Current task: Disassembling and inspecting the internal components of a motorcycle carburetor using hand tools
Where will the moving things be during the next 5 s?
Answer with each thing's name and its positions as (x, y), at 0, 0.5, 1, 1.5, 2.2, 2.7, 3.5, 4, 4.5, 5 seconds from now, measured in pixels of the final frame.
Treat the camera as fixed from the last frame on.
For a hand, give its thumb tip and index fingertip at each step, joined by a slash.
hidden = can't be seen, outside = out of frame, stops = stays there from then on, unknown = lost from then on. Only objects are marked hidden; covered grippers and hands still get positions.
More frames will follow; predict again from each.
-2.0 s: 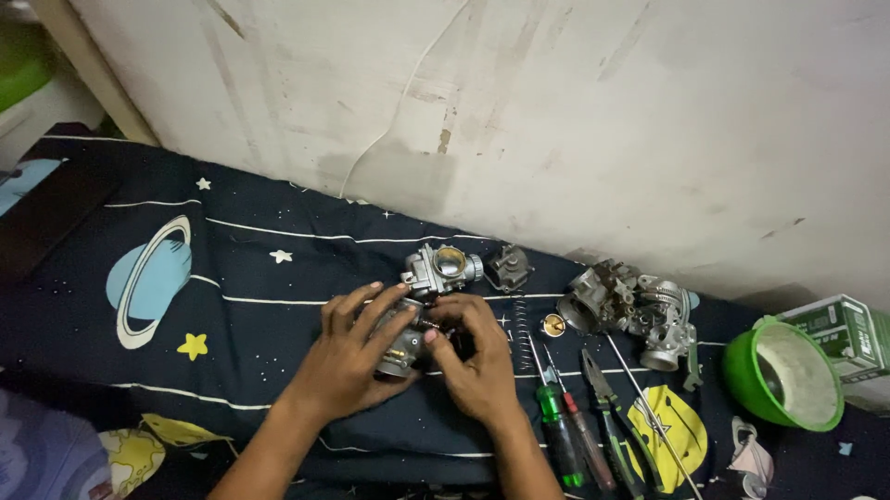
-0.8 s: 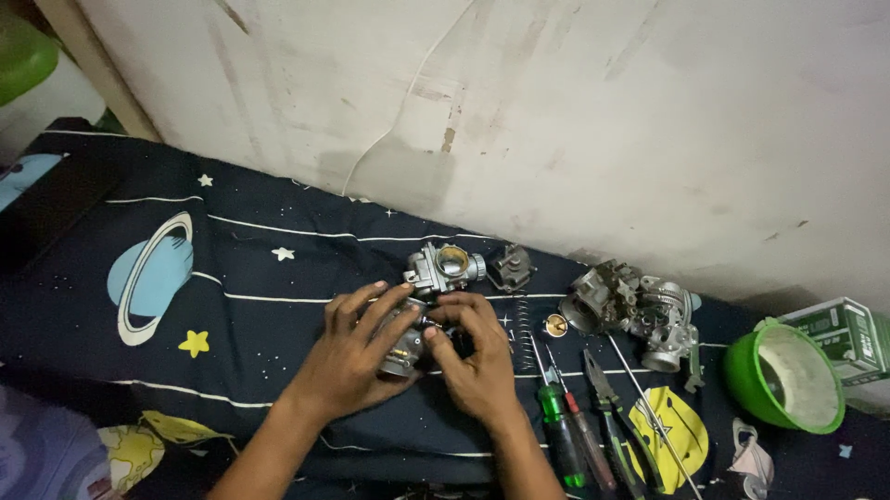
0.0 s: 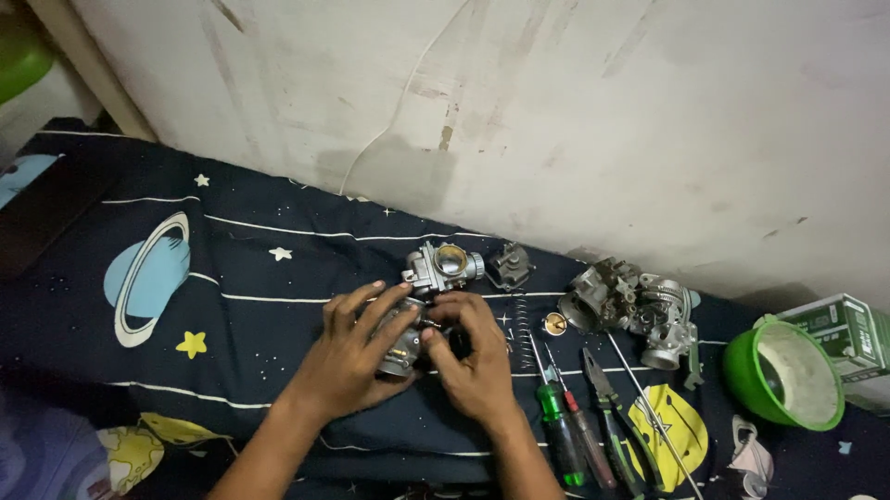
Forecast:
left hand: (414, 370)/(416, 310) (417, 367)/(416, 310) (417, 367)/(416, 309) (420, 368)/(417, 310) (419, 367)/(416, 310) (417, 369)/(416, 310) (417, 368)/(416, 311) (421, 374)/(419, 312) (416, 383)/(419, 323) (509, 415)/(511, 358)
right hand: (428, 329)/(430, 318) (431, 326)/(429, 320) (427, 330)/(430, 317) (431, 324)/(428, 322) (428, 329)/(430, 317) (433, 324)/(427, 317) (429, 328)/(428, 319) (430, 327)/(431, 328) (437, 345)/(441, 332) (553, 401)/(563, 378)

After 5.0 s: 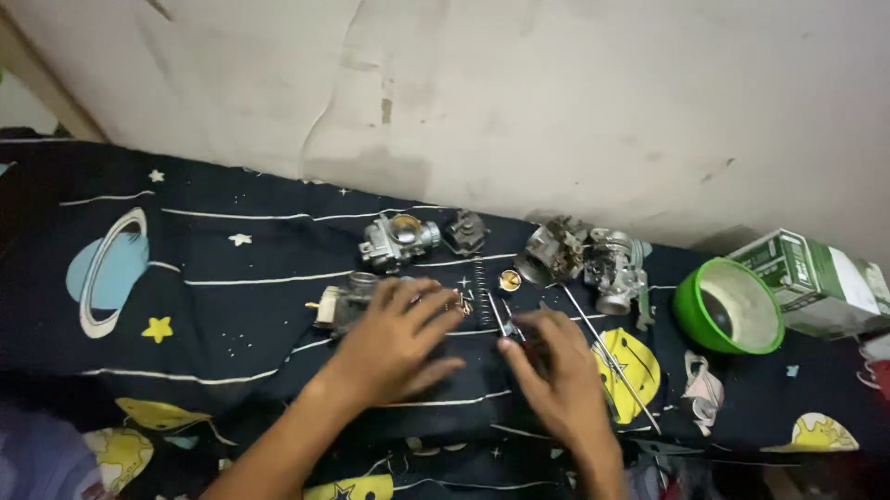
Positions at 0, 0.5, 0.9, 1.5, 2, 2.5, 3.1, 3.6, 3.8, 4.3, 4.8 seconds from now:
gray carburetor body with white floats: (356, 307) (356, 307) (356, 307) (360, 310) (363, 312) (363, 310) (360, 292) (377, 286) stops
pliers with black and green handles: (561, 347) (564, 348) (572, 350) (529, 334) (444, 348) (427, 357) (425, 348) (427, 328) (427, 327) (432, 332) (435, 333)
left hand: (462, 363)/(460, 310) (547, 405)/(543, 356) (549, 409)/(538, 361) (442, 345)/(437, 292) (386, 358)/(380, 271) (370, 348)/(381, 270) (371, 327)/(353, 279) (380, 320)/(354, 282) (384, 320)/(359, 274) (376, 317)/(349, 282) (378, 320)/(352, 282)
right hand: (503, 346)/(512, 325) (558, 379)/(580, 379) (572, 376)/(591, 375) (511, 365)/(548, 371) (441, 378)/(453, 384) (431, 391)/(437, 386) (432, 386)/(433, 360) (439, 368)/(437, 333) (440, 372)/(436, 332) (440, 375)/(437, 342) (439, 373)/(435, 340)

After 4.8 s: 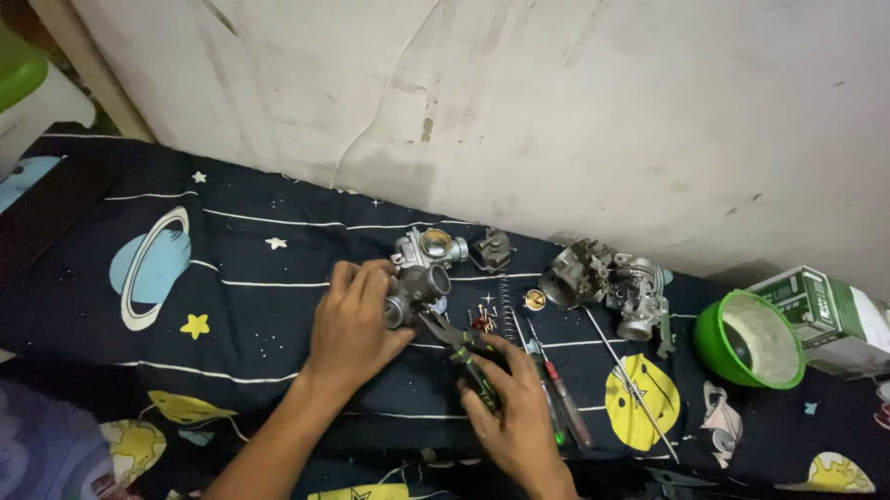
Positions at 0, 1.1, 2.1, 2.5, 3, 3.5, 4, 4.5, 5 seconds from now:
gray carburetor body with white floats: (412, 294) (417, 290) (464, 297) (504, 314) (501, 324) (493, 327) (483, 328) (473, 333) (465, 351)
pliers with black and green handles: (463, 347) (461, 356) (554, 361) (615, 359) stops
left hand: (406, 330)/(386, 292) (408, 327)/(390, 294) (486, 317)/(443, 289) (524, 333)/(484, 305) (516, 328)/(497, 303) (509, 331)/(487, 313) (492, 327)/(478, 314) (461, 318)/(457, 316) (447, 319)/(439, 337)
right hand: (465, 387)/(463, 354) (459, 394)/(459, 371) (528, 389)/(548, 392) (585, 384)/(600, 393) (573, 392)/(593, 389) (549, 374)/(567, 341) (493, 376)/(512, 317) (495, 367)/(508, 314) (498, 359)/(492, 316)

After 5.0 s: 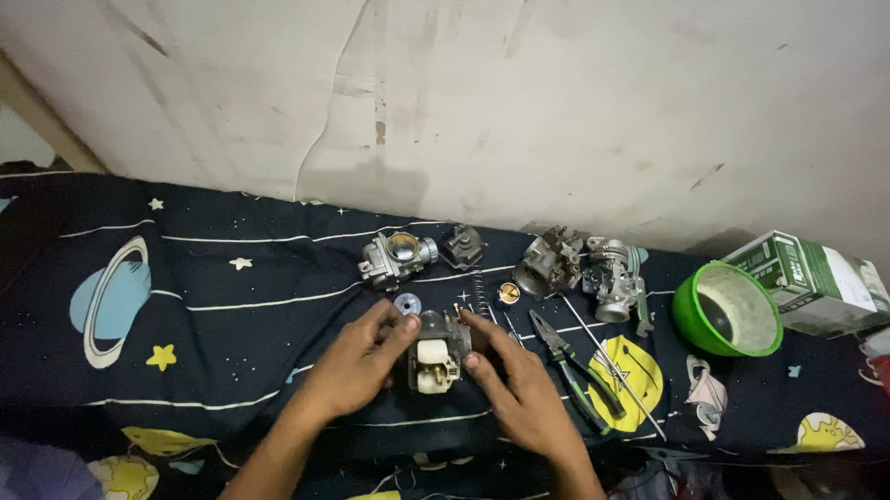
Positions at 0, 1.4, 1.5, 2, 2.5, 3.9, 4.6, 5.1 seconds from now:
gray metal float bowl cover: (462, 247) (462, 247) (462, 247) (462, 247) (465, 242) (472, 240) (440, 312) (429, 354)
left hand: (414, 323)/(409, 341) (411, 325)/(397, 347) (409, 323)/(397, 344) (422, 306)/(408, 308) (449, 269)/(448, 237) (454, 277)/(460, 235) (420, 359)/(421, 287) (417, 406)/(415, 319)
right hand: (467, 357)/(459, 314) (459, 362)/(450, 338) (460, 363)/(450, 337) (470, 328)/(473, 302) (466, 260)/(479, 221) (475, 268)/(484, 218) (450, 353)/(449, 287) (434, 397)/(433, 324)

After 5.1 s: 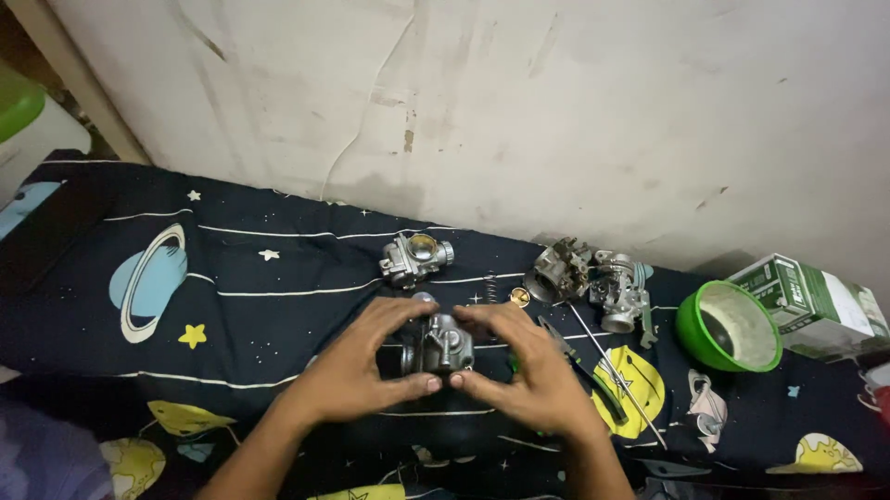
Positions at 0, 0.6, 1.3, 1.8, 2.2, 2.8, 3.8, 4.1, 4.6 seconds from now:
left hand: (435, 390)/(436, 309) (435, 390)/(431, 317) (435, 392)/(433, 318) (434, 392)/(436, 321) (434, 391)/(441, 315) (438, 397)/(441, 322) (444, 360)/(437, 302) (456, 308)/(457, 286) (457, 298)/(462, 284)
right hand: (453, 379)/(455, 312) (450, 381)/(449, 319) (448, 380)/(449, 322) (449, 385)/(450, 321) (453, 386)/(453, 322) (456, 382)/(454, 321) (500, 326)/(493, 294) (497, 329)/(486, 305) (491, 331)/(484, 307)

